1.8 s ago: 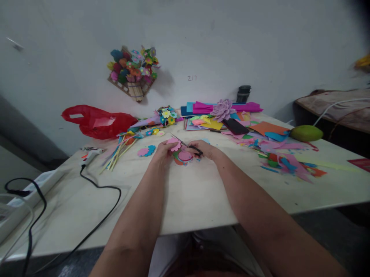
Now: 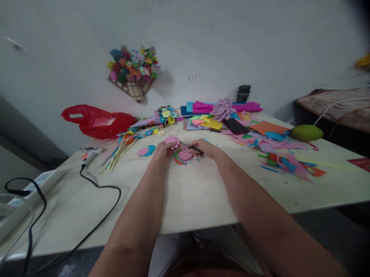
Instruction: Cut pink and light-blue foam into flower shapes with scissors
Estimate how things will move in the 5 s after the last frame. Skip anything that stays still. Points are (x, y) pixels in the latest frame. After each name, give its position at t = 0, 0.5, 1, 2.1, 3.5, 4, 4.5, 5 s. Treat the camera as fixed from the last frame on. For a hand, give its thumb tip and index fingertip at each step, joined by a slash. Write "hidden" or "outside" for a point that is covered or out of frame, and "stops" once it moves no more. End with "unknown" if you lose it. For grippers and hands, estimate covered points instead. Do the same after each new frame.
black-handled scissors: (188, 147) (189, 146) (189, 144) (188, 146) (193, 136) (192, 137) (190, 138) (196, 135)
pink foam flower cutout: (172, 141) (172, 140) (172, 139) (175, 143) (179, 146) stops
left hand: (178, 143)/(176, 141) (179, 142)/(177, 141) (180, 141)/(175, 143) (181, 143)/(176, 145) (186, 148)/(179, 150) (187, 150)/(183, 150) (185, 147)/(182, 148) (184, 148)/(183, 147)
right hand: (186, 152)/(189, 152) (185, 150)/(191, 152) (185, 147)/(190, 152) (184, 149)/(190, 152) (187, 144)/(189, 138) (188, 146)/(188, 139) (187, 147)/(187, 140) (190, 135)/(192, 138)

